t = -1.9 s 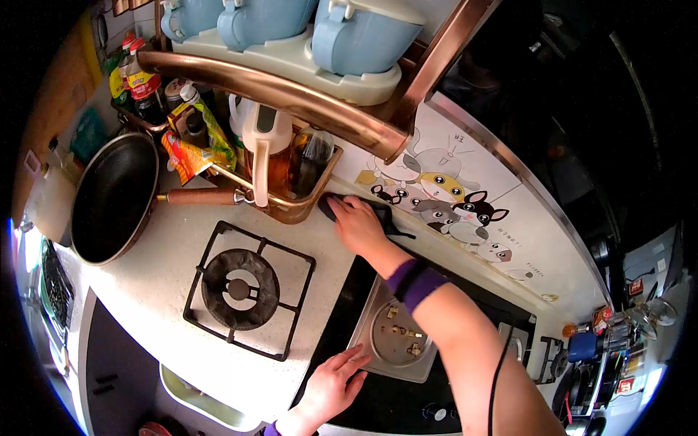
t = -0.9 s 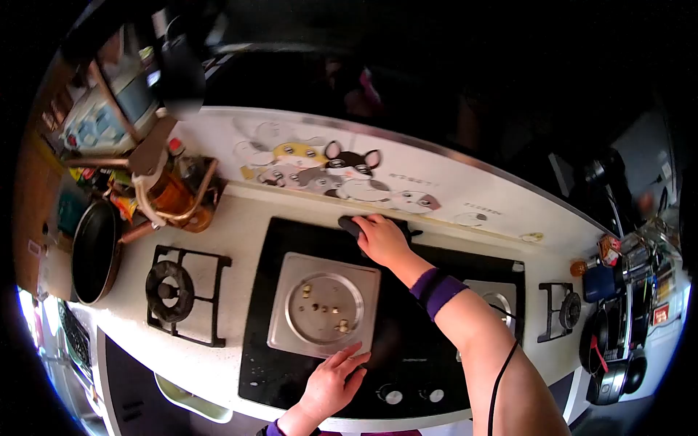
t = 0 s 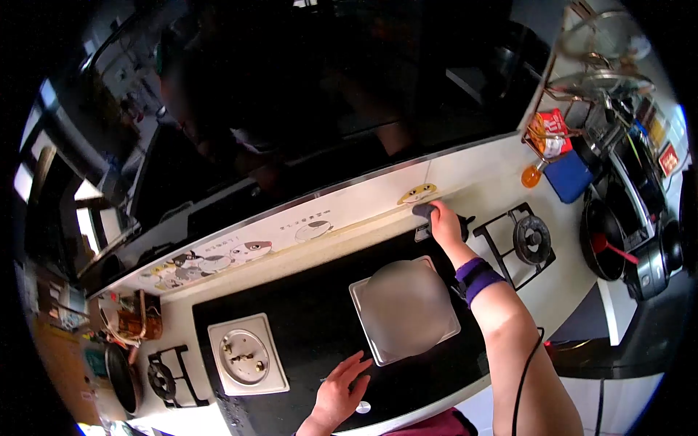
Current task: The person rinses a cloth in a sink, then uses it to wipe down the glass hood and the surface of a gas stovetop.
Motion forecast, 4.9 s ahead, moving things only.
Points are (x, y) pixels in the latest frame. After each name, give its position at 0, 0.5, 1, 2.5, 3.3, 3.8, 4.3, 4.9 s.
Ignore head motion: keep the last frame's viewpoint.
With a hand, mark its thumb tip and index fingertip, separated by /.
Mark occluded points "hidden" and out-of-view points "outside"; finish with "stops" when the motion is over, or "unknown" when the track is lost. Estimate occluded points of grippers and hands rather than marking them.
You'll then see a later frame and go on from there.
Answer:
dark gray and blue cloth: (441, 221) (327, 279) (314, 182) (465, 136) (382, 215) (454, 211) (386, 236) (458, 222)
left hand: (368, 379)/(369, 361) (300, 274)/(322, 264) (291, 174)/(310, 170) (456, 160)/(443, 150) (382, 236)/(375, 224) (453, 230)/(444, 225) (380, 258)/(371, 257) (436, 275)/(431, 260)
right hand: (433, 209)/(431, 204) (361, 305)/(354, 278) (430, 343)/(429, 337) (446, 341)/(446, 335) (470, 340)/(468, 335) (466, 335)/(463, 331) (473, 308)/(469, 302) (448, 230)/(452, 208)

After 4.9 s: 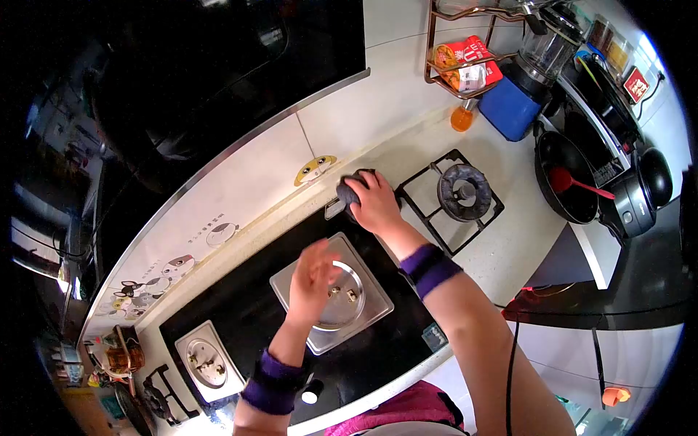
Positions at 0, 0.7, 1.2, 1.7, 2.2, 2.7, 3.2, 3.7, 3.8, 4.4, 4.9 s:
dark gray and blue cloth: (361, 191) (420, 273) (480, 374) (391, 325) (327, 230) (375, 321) (334, 376) (355, 284) (340, 263) (250, 292) (280, 347)
left hand: (326, 262)/(323, 244) (345, 365)/(351, 353) (340, 399)/(347, 391) (316, 395)/(321, 388) (314, 370)/(320, 363) (302, 389)/(307, 382) (294, 401)/(300, 394) (272, 406)/(276, 399) (267, 405)/(274, 399) (268, 395)/(275, 388) (260, 412)/(266, 403)
right hand: (352, 202)/(350, 177) (402, 296)/(407, 268) (488, 368)/(488, 355) (375, 333)/(375, 306) (318, 230)/(310, 208) (363, 344)/(372, 312) (331, 392)/(318, 376) (352, 280)/(345, 256) (334, 257)/(324, 236) (241, 308)/(225, 280) (289, 362)/(261, 344)

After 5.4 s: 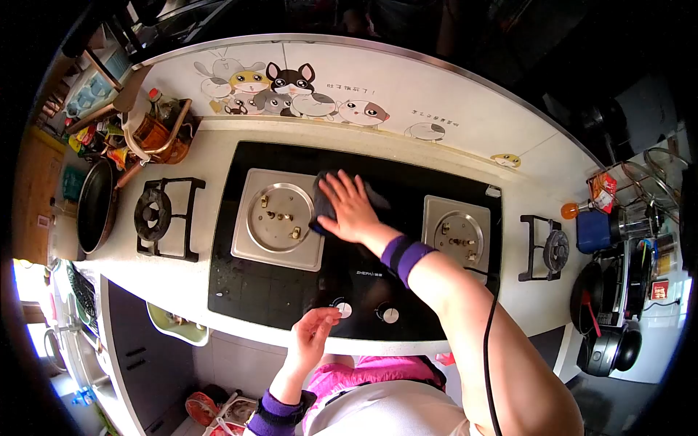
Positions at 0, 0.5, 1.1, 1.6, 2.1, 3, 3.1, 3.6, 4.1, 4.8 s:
dark gray and blue cloth: (340, 202) (392, 272) (424, 206) (433, 265) (450, 263) (459, 314) (485, 297) (420, 281) (451, 296) (468, 325)
left hand: (330, 318)/(337, 312) (328, 317)/(336, 311) (333, 328)/(339, 323) (378, 332)/(383, 326) (380, 331)/(386, 325) (402, 326)/(407, 321) (398, 324)/(403, 319) (386, 329)/(390, 324) (396, 325)/(400, 320) (380, 339)/(384, 334)
right hand: (321, 218)/(324, 182) (393, 300)/(368, 274) (409, 201)/(431, 182) (418, 275)/(438, 249) (448, 273)/(464, 248) (468, 322)/(467, 303) (492, 306)/(502, 282) (406, 308)/(411, 279) (456, 311)/(462, 285) (477, 340)/(473, 326)

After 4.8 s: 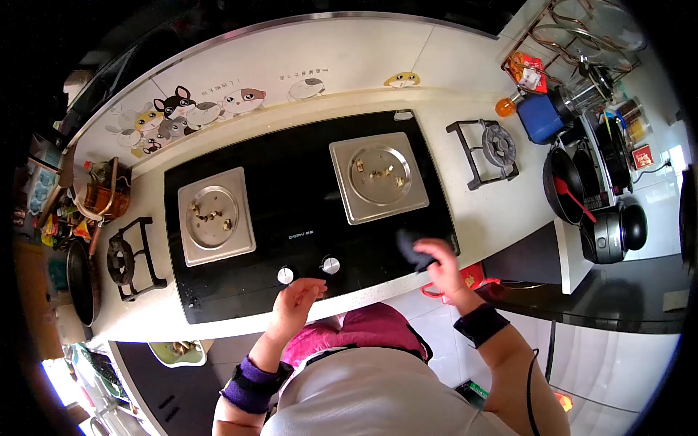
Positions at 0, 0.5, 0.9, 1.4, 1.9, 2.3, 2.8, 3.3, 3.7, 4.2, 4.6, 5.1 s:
dark gray and blue cloth: (416, 250) (366, 270) (403, 294) (429, 294) (381, 285) (349, 303) (325, 281) (323, 275) (337, 269) (298, 228) (301, 255) (369, 280)
left hand: (316, 289)/(321, 284) (319, 313)/(326, 307) (343, 341)/(349, 335) (345, 353)/(352, 346) (346, 357)/(351, 349) (300, 347)/(305, 339) (267, 340)/(272, 335) (245, 334)/(251, 331) (238, 329)/(245, 324) (247, 315)/(251, 311) (305, 282)/(311, 276) (317, 287)/(335, 264)
right hand: (435, 262)/(420, 248) (357, 293)/(360, 265) (412, 308)/(407, 291) (435, 302)/(434, 289) (394, 291)/(387, 274) (346, 310)/(339, 292) (341, 297)/(322, 281) (333, 294)/(318, 273) (347, 269)/(346, 236) (303, 246)/(296, 224) (306, 285)/(304, 264) (383, 292)/(374, 282)

